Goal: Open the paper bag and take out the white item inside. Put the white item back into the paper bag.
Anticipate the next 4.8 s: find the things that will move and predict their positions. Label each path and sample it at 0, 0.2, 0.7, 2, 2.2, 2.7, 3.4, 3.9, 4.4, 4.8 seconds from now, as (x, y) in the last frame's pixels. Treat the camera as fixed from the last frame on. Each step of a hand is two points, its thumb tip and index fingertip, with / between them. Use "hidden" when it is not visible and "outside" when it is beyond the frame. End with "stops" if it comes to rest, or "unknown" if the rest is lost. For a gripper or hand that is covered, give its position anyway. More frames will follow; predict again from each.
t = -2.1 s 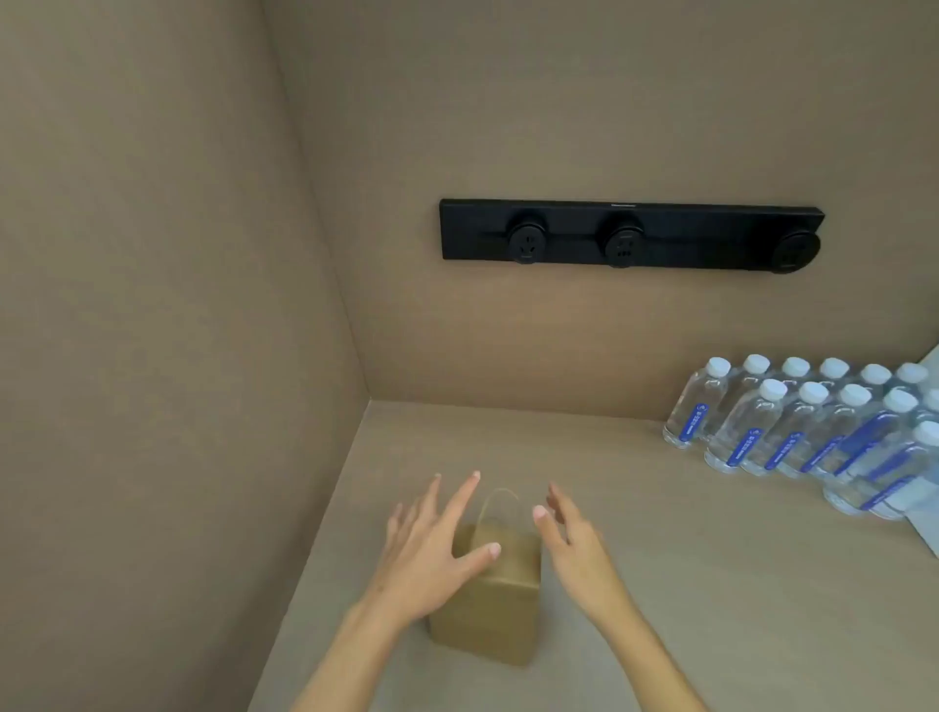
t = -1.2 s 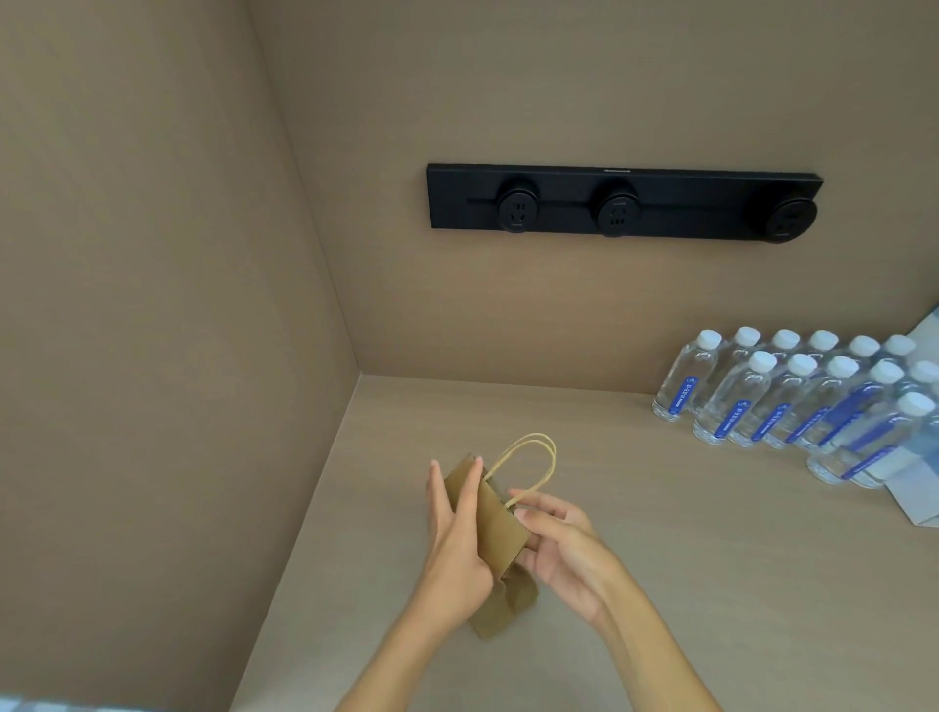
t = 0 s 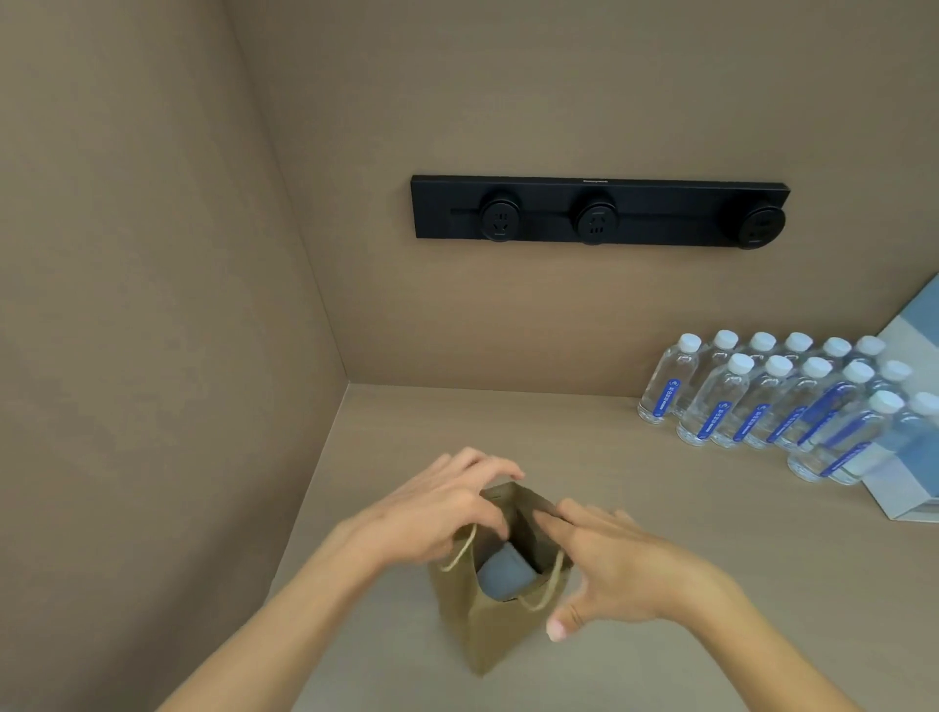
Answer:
brown paper bag with handles: (496, 583) (490, 588) (486, 593) (540, 615) (523, 599) (469, 506) (461, 516) stops
white folded tissue: (506, 571) (506, 571) (506, 571) (494, 630) (481, 619) (507, 419) (505, 420) (533, 320) (491, 435) (500, 386)
left hand: (449, 518)/(505, 530) (433, 520)/(463, 533) (512, 632)/(475, 513) (469, 624)/(495, 559) (456, 605)/(482, 544) (427, 488)/(437, 465) (493, 403)/(455, 337) (478, 365)/(401, 282) (473, 415)/(467, 372) (431, 435)/(445, 439)
right hand: (544, 625)/(535, 533) (547, 560)/(565, 572) (524, 559)/(515, 568) (510, 620)/(529, 642) (491, 581)/(495, 583) (562, 440)/(546, 450) (539, 396)/(575, 323) (591, 351)/(645, 252) (514, 420)/(505, 418) (515, 411)/(505, 396)

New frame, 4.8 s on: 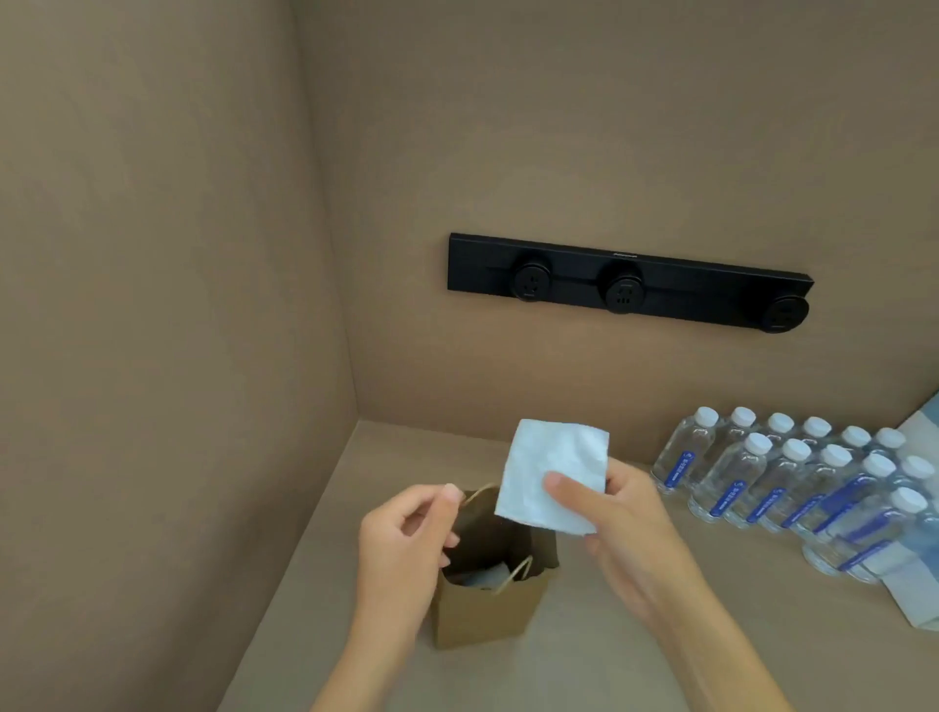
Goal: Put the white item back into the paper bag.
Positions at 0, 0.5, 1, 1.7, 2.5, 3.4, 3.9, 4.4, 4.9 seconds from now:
brown paper bag with handles: (493, 575) (488, 561) (473, 561) (477, 560) (477, 569) (488, 573) (494, 566) (494, 564) (515, 597)
white folded tissue: (553, 474) (482, 575) hidden hidden hidden hidden hidden hidden hidden
left hand: (453, 495)/(467, 500) (452, 590)/(472, 513) (450, 639)/(465, 531) (459, 633)/(461, 530) (461, 628)/(453, 529) (466, 626)/(463, 533) (460, 609)/(478, 525) (460, 536)/(438, 496) (473, 543)/(477, 571)
right hand: (542, 481)/(532, 463) (508, 572)/(499, 562) (456, 597)/(453, 592) (483, 590)/(477, 585) (463, 632)/(467, 643) (510, 612)/(508, 617) (496, 613)/(493, 597) (592, 516)/(565, 513) (564, 537)/(536, 568)

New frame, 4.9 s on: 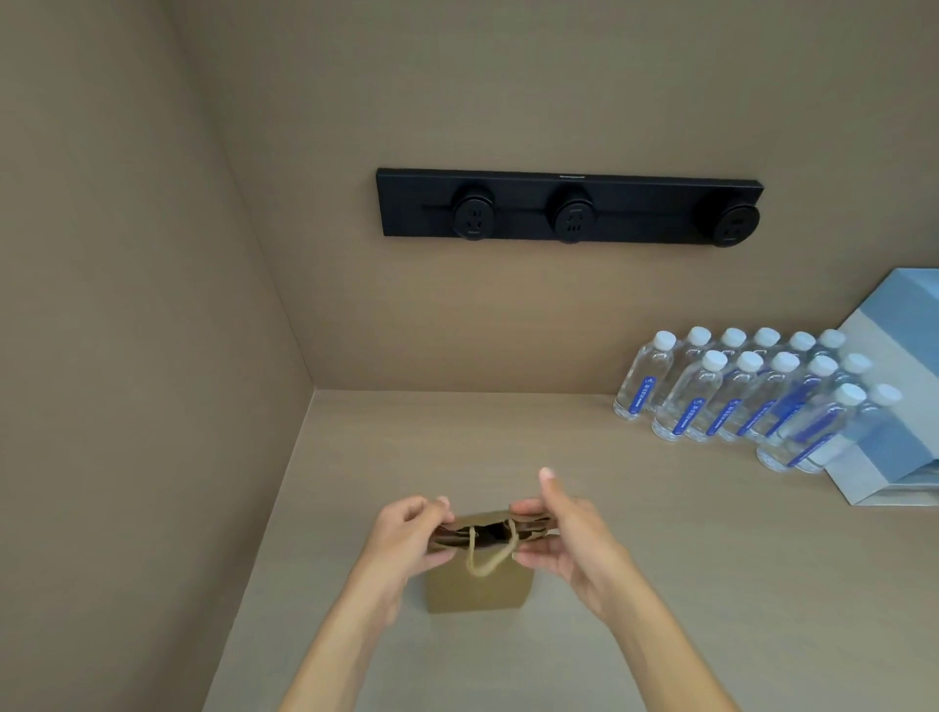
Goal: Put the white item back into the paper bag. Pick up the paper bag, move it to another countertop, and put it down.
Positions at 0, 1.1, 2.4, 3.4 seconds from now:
brown paper bag with handles: (483, 559) (637, 694) outside outside
left hand: (443, 500)/(450, 527) (601, 653)/(578, 659) outside outside
right hand: (534, 480)/(509, 514) (697, 702)/(700, 708) unknown

